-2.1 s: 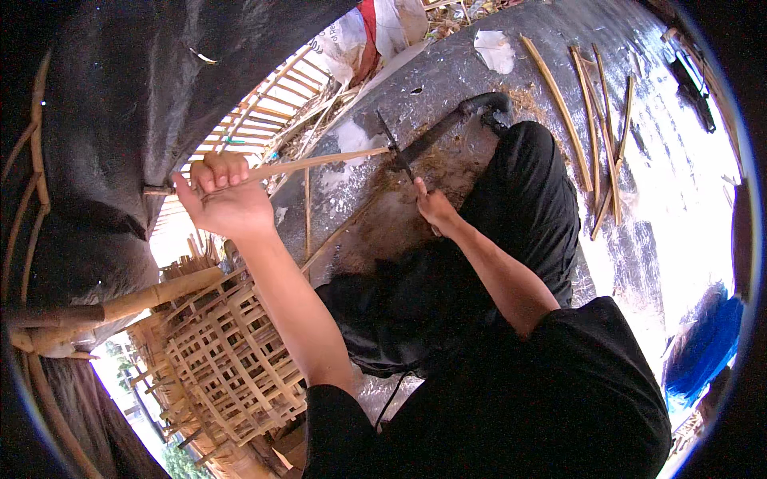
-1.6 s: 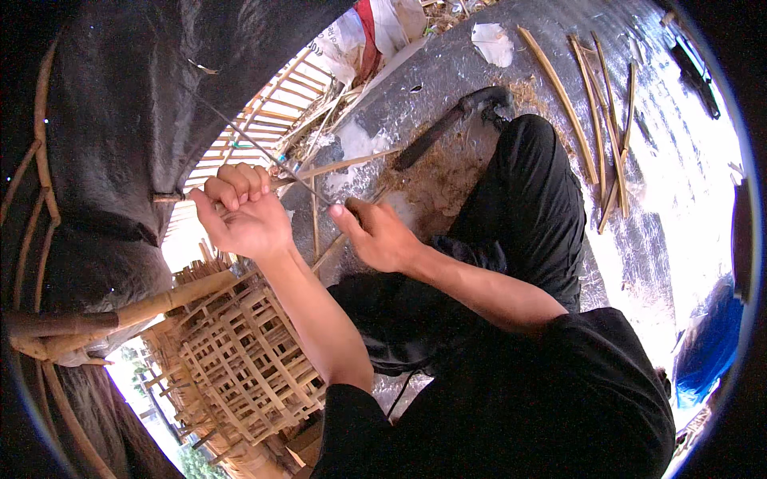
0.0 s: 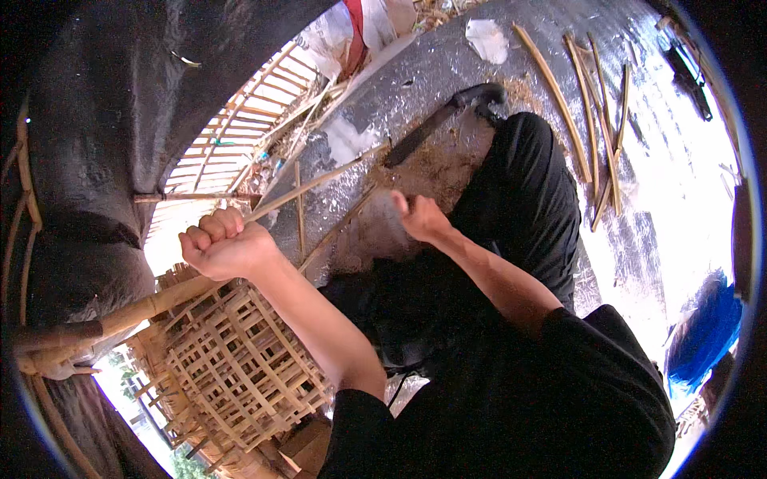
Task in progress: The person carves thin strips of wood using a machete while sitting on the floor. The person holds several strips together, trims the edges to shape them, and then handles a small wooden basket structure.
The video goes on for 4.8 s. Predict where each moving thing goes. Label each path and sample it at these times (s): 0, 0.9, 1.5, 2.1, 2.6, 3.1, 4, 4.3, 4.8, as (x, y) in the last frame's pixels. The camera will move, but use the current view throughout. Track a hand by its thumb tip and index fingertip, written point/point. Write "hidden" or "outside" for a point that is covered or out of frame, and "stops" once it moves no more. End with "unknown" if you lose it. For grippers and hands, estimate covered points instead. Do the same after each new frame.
machete with a long dark blade: (374, 177) (361, 215) (361, 215) (361, 215) (403, 160) (411, 151) (372, 142) (321, 170) (316, 149)
thin tan bamboo strip: (306, 188) (375, 283) (385, 262) (351, 234) (282, 298) (281, 215) (273, 214) (258, 208) (258, 210)
left hand: (177, 234)/(207, 251) (224, 402)/(248, 405) (252, 361)/(252, 353) (233, 351)/(216, 302) (183, 348)/(226, 336) (171, 237)/(209, 246) (179, 192)/(237, 198) (199, 203)/(226, 207) (151, 210)/(193, 237)
right hand: (390, 194)/(412, 211) (420, 231)/(411, 230) (407, 267)/(388, 246) (365, 263)/(363, 245) (427, 201)/(434, 182) (420, 190)/(431, 196) (404, 188)/(416, 192) (382, 197)/(399, 208) (372, 183)/(393, 213)

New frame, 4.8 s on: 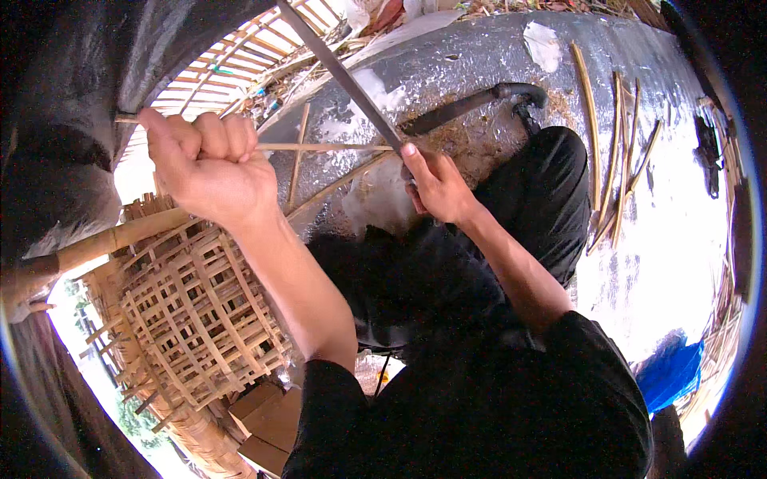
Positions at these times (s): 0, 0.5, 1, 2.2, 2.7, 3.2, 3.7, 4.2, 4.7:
machete with a long dark blade: (356, 93) (382, 138) (370, 151) (323, 144) (314, 129) (335, 128) (366, 125) (352, 150) (362, 136)
thin tan bamboo strip: (288, 146) (323, 162) (335, 148) (316, 169) (322, 140) (328, 124) (324, 136) (311, 145) (311, 137)
left hand: (139, 120)/(188, 168) (156, 195)/(220, 218) (158, 165)/(222, 203) (153, 195)/(195, 230) (172, 142)/(208, 183) (175, 109)/(209, 164) (174, 137)/(204, 180) (156, 154)/(186, 199) (157, 133)/(183, 179)
right hand: (406, 147)/(413, 185) (412, 181)/(422, 209) (387, 179)/(393, 199) (368, 194)/(384, 205) (372, 176)/(389, 189) (377, 167)/(387, 184) (391, 163)/(407, 187) (380, 172)/(391, 182) (379, 164)/(393, 181)

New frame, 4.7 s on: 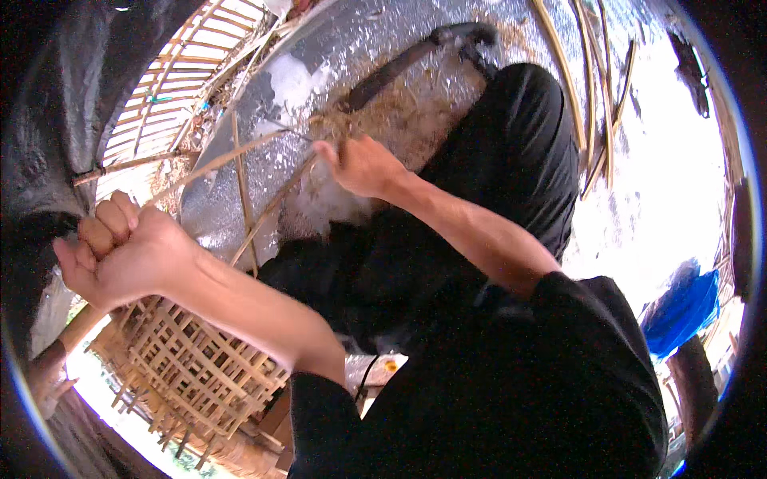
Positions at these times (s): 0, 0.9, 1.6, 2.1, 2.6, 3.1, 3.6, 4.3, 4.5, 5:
machete with a long dark blade: (290, 131) (317, 122) (319, 119) (326, 115) (333, 111) (230, 141) (246, 121) (284, 108) (302, 115) (285, 113)
thin tan bamboo strip: (210, 166) (204, 165) (163, 138) (176, 158) (169, 176) (195, 174) (201, 139) (194, 150) (189, 144) (194, 149)
left hand: (62, 241)/(101, 269) (75, 235)/(87, 245) (47, 178)/(67, 205) (70, 225)/(75, 225) (77, 246)/(92, 256) (103, 282)/(129, 281) (91, 233)/(115, 239) (78, 242)/(104, 251) (71, 242)/(92, 248) (80, 242)/(99, 252)
right hand: (321, 154)/(346, 166) (351, 140)/(380, 162) (331, 134)/(351, 151) (350, 149)/(371, 149) (351, 118)/(373, 124) (293, 166)/(315, 169) (295, 139)/(322, 155) (324, 140)/(337, 152) (317, 137)/(340, 143) (330, 138)/(357, 148)

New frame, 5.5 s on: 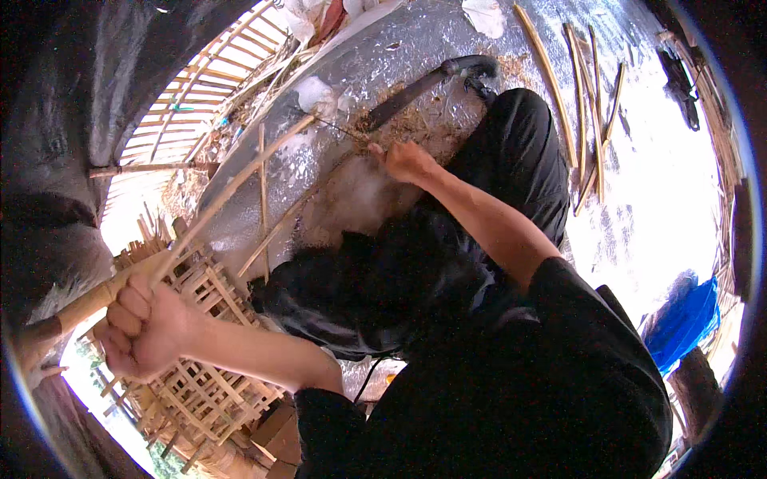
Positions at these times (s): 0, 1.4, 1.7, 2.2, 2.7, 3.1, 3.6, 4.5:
machete with a long dark blade: (342, 129) (344, 143) (360, 143) (356, 158) stops
thin tan bamboo strip: (222, 200) (254, 188) (277, 212) (346, 207) (350, 221) (282, 186) (272, 186) (259, 186)
left hand: (101, 330)/(129, 342) (146, 260)/(162, 273) (125, 382)/(153, 386) (194, 340)/(201, 338) (215, 343)/(219, 327) (224, 317)/(228, 309) (237, 290)/(239, 283) (276, 199)/(270, 203)
right hand: (368, 144)/(395, 165) (369, 163)/(386, 182) (387, 174)/(402, 148) (417, 186)/(403, 198) (397, 189)/(408, 209) (409, 152)/(411, 174) (573, 138)/(563, 149) (574, 174)/(582, 158)

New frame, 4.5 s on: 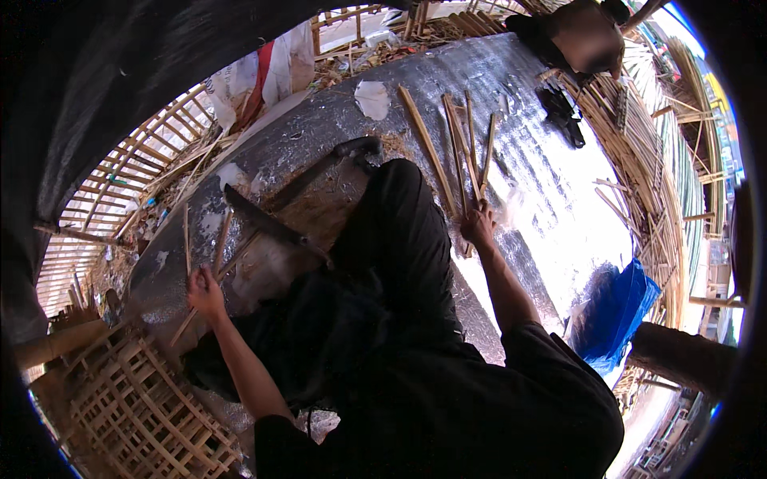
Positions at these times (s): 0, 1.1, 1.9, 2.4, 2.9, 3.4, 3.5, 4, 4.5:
machete with a long dark blade: (273, 225) (273, 225) (273, 225) (275, 216) (296, 202) (288, 185) (268, 208) (254, 267) (254, 261)
thin tan bamboo strip: (188, 254) (187, 253) (226, 243) stops
thin pale bamboo strip: (458, 156) (432, 154) (265, 229) (211, 326) (204, 342) (212, 279) (214, 278) (241, 268) (249, 264)
left hand: (203, 266)/(198, 270) (203, 262)/(209, 264) (306, 321)/(286, 305) (187, 380)/(182, 367) (160, 432)/(155, 401) (119, 346)/(158, 323) (126, 347)/(164, 320) (165, 368)/(203, 329) (167, 357)/(210, 321)
right hand: (464, 220)/(470, 205) (467, 197)/(462, 193) (290, 264)/(284, 261) (315, 244)/(313, 226) (304, 233)/(307, 241) (310, 224)/(322, 234) (303, 243)/(313, 260) (291, 288)/(305, 295) (287, 284)/(300, 293)

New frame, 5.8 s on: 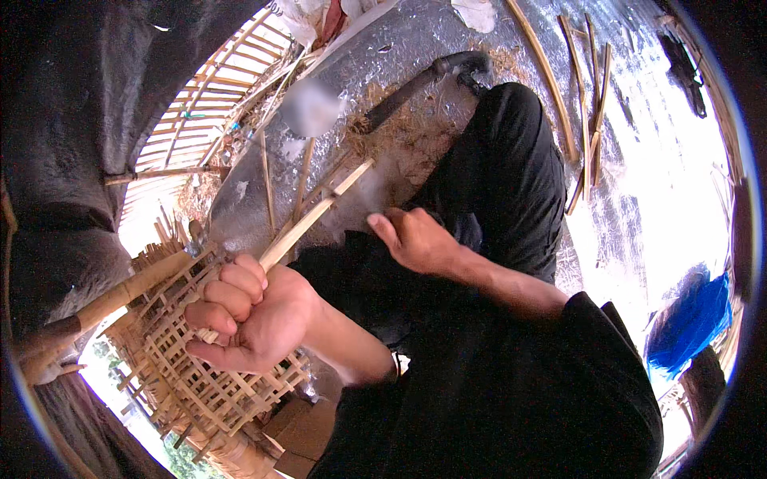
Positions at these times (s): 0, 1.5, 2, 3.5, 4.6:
machete with a long dark blade: (333, 196) (251, 239) (270, 216) (349, 176) (246, 204)
thin pale bamboo strip: (297, 231) (275, 242) (271, 245) (284, 241) (265, 239)
left hand: (184, 350)/(228, 326) (179, 346)/(205, 315) (183, 335)/(212, 301) (197, 342)/(218, 305) (178, 316)/(192, 271)
right hand: (370, 223)/(388, 232) (339, 272)/(363, 255) (353, 253)/(373, 245) (379, 208)/(398, 218) (337, 244)/(360, 241)

